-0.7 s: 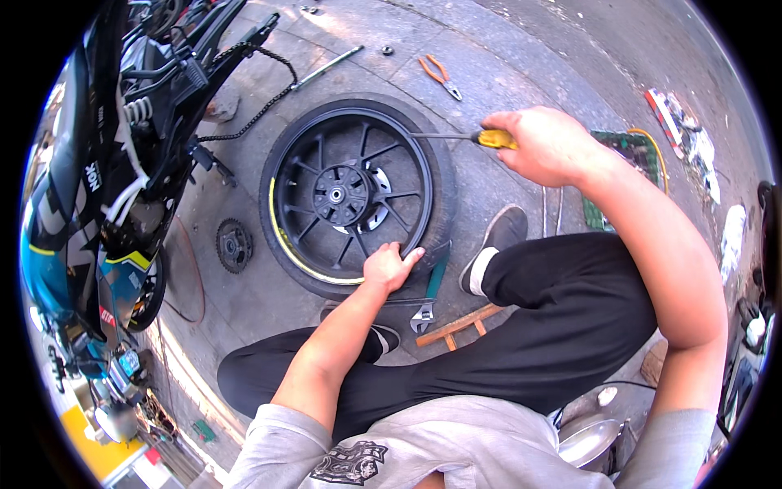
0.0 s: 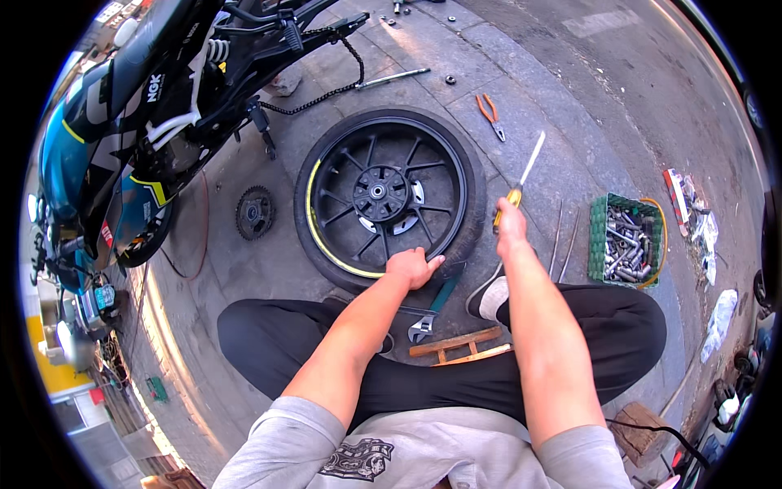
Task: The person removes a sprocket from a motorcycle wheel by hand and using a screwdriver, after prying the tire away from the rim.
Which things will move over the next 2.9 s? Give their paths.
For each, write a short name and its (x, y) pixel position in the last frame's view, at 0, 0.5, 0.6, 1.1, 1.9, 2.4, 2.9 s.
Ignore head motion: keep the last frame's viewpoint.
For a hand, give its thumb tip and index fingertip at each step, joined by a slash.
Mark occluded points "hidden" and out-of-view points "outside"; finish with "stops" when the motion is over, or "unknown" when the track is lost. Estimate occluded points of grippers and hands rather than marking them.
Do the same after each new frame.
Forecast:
black motorcycle wheel with tire: (387, 198) (382, 204) (383, 202) (398, 150) (325, 218) (336, 243) (354, 214)
yellow-handled screwdriver: (519, 185) (490, 238) (492, 237) (533, 111) (464, 188) (474, 196) (477, 158)
left hand: (442, 256)/(417, 256) (437, 270)/(414, 268) (436, 266)/(415, 264) (380, 69)/(413, 85) (212, 247)/(242, 237) (246, 293)/(267, 281) (277, 278)/(303, 267)
right hand: (498, 200)/(495, 206) (474, 254)/(470, 255) (476, 251)/(472, 251) (496, 129)/(477, 94) (444, 230)/(450, 226) (449, 229)/(455, 229) (460, 189)/(465, 189)

